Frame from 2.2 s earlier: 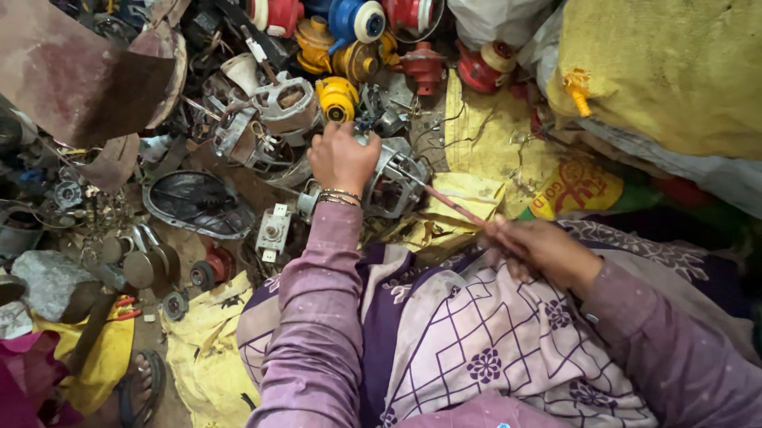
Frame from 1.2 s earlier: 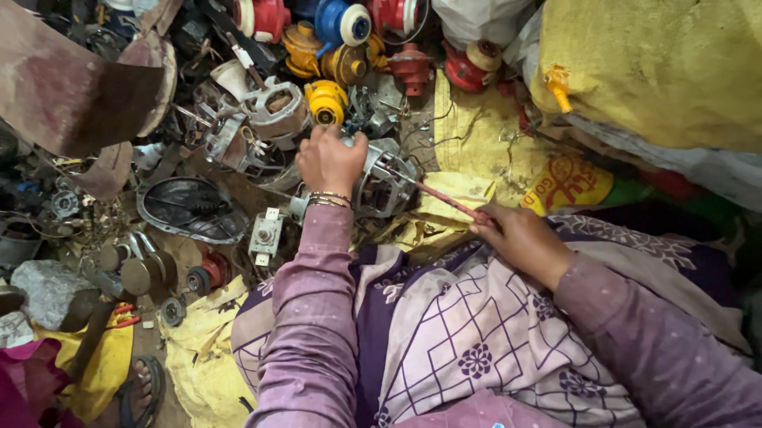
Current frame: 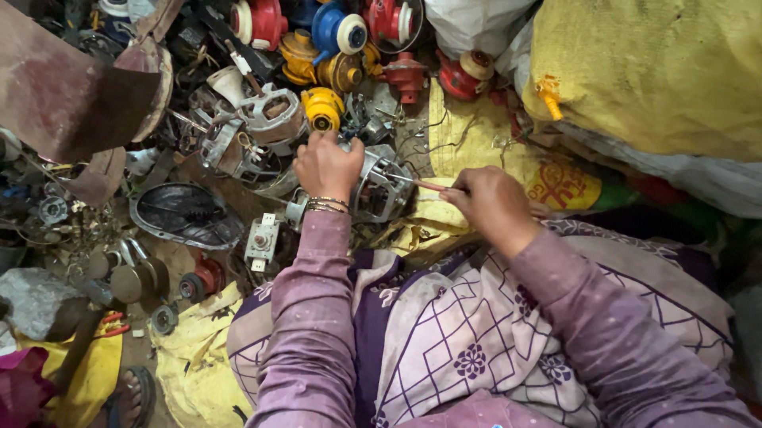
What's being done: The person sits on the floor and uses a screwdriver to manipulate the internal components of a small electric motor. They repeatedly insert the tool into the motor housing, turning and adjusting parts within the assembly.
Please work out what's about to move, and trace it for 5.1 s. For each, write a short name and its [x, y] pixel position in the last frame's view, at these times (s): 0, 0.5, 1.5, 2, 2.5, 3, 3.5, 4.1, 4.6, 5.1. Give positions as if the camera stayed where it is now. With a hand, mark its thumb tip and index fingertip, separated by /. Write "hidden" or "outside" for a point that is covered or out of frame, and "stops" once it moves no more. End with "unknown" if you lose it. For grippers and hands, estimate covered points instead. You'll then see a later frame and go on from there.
red-handled screwdriver: [448, 190] [468, 180] [458, 173] [460, 175] [457, 178] [454, 180] [466, 197] [493, 219] [468, 232] [467, 233]
left hand: [353, 140]/[332, 135] [355, 140]/[333, 136] [370, 191]/[384, 147] [379, 189]/[382, 154] [375, 200]/[386, 149] [400, 198]/[402, 163] [370, 140]/[357, 136] [347, 139]/[341, 132] stops
right hand: [443, 197]/[459, 193] [451, 183]/[463, 177] [453, 184]/[455, 184] [454, 184]/[457, 183] [452, 188]/[455, 185] [450, 190]/[454, 186] [464, 187]/[450, 168] [505, 248]/[488, 216] [494, 263]/[492, 234] [488, 264]/[486, 236]

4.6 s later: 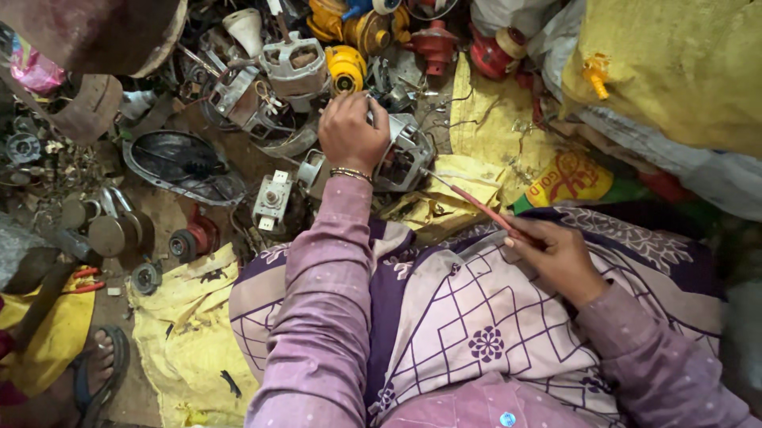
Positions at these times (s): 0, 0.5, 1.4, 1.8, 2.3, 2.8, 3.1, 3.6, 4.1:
left hand: [373, 100]/[367, 96] [374, 101]/[368, 98] [374, 101]/[368, 98] [375, 101]/[368, 98] [374, 101]/[369, 99] [375, 101]/[369, 98] [375, 101]/[368, 98] [388, 101]/[376, 110] [393, 104]/[376, 110]
right hand: [507, 243]/[507, 215] [502, 242]/[503, 215] [506, 240]/[506, 213] [507, 238]/[504, 214] [508, 236]/[504, 212] [509, 236]/[505, 213] [510, 236]/[505, 213] [509, 226]/[491, 216] [507, 224]/[497, 200]

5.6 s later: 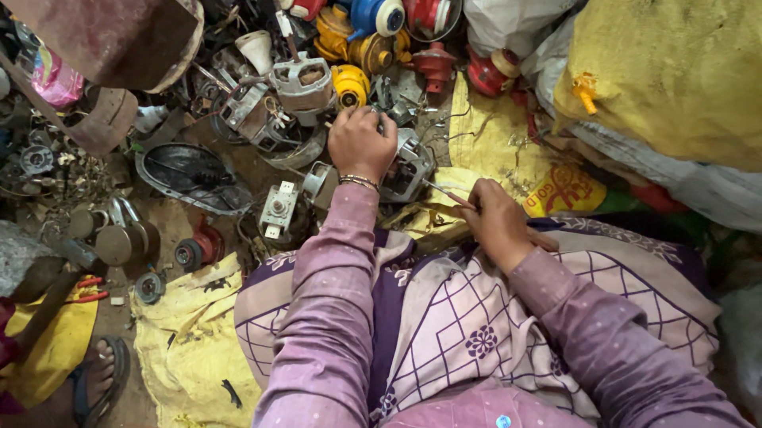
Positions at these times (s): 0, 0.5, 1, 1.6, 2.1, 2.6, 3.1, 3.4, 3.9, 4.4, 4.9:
red-handled screwdriver: [476, 210] [490, 212] [453, 193] [450, 195] [449, 196] hidden hidden hidden hidden [512, 176] [512, 241]
left hand: [383, 114]/[376, 118] [384, 114]/[377, 117] [385, 115]/[378, 118] [385, 115]/[378, 117] [385, 115]/[376, 118] [385, 115]/[376, 117] [384, 115]/[376, 115] [384, 115]/[376, 116] [383, 114]/[374, 116] [380, 114]/[373, 113] [387, 143]/[364, 118]
right hand: [460, 208]/[474, 201] [458, 200]/[469, 198] [428, 187]/[434, 179] [425, 184]/[436, 180] [426, 189]/[431, 180] [430, 190]/[439, 182] [424, 187]/[433, 181] [424, 189]/[435, 183] [424, 189]/[434, 178] [513, 152]/[502, 133] [496, 197]/[486, 196]

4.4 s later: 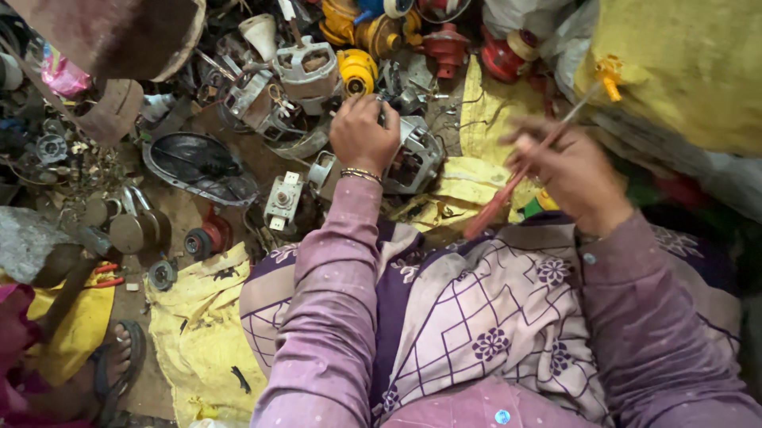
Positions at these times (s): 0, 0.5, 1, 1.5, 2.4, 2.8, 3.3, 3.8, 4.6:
red-handled screwdriver: [524, 170] [523, 237] [519, 214] [519, 209] [513, 208] [505, 208] [494, 209] [488, 207] [536, 171]
left hand: [385, 104]/[378, 102] [392, 136]/[367, 109] [408, 202]/[402, 127] [400, 185]/[389, 115] [393, 162]/[393, 122] [393, 168]/[393, 124] [406, 187]/[408, 135] [422, 152]/[416, 121] [402, 122]/[397, 108]
right hand: [526, 145]/[514, 124] [506, 192]/[496, 190] [507, 176]/[499, 168] [501, 179]/[494, 171] [498, 184]/[489, 175] [494, 191]/[484, 176] [485, 208]/[482, 178] [483, 213]/[474, 192] [537, 232]/[536, 162]

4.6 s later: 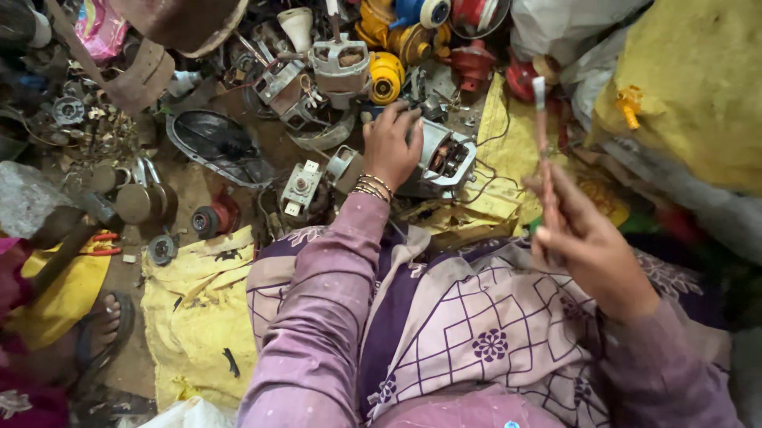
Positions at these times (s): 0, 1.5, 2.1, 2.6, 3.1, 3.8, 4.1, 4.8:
red-handled screwdriver: [547, 178] [502, 222] [496, 219] [491, 221] [496, 219] [492, 222] [498, 218] [492, 227]
left hand: [421, 124]/[418, 111] [436, 124]/[434, 122] stops
right hand: [543, 235]/[547, 170] [535, 261]/[535, 237] [522, 249]/[513, 234] [512, 254]/[513, 227] [520, 251]/[518, 232] [509, 255]/[511, 229] [519, 244]/[510, 233] [512, 257]/[503, 241]

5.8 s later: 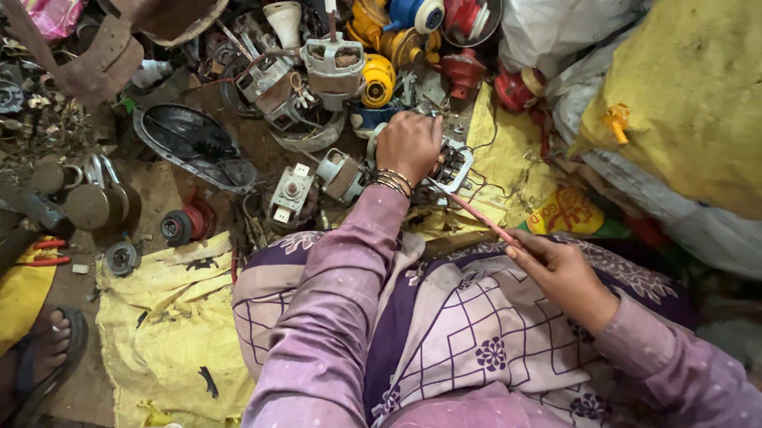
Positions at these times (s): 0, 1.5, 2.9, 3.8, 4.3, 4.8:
red-handled screwdriver: [491, 226] [514, 177] [503, 194] [500, 196] [500, 191] [513, 187]
small electric motor in silver metal frame: [431, 160] [433, 178] [426, 170] stops
left hand: [439, 118]/[430, 132] [440, 142]/[430, 145] [430, 131]/[420, 135] stops
right hand: [511, 254]/[512, 233] [539, 205]/[524, 194] [537, 208]/[519, 219] [535, 208]/[516, 219] [521, 214]/[517, 195] [539, 215]/[529, 199]

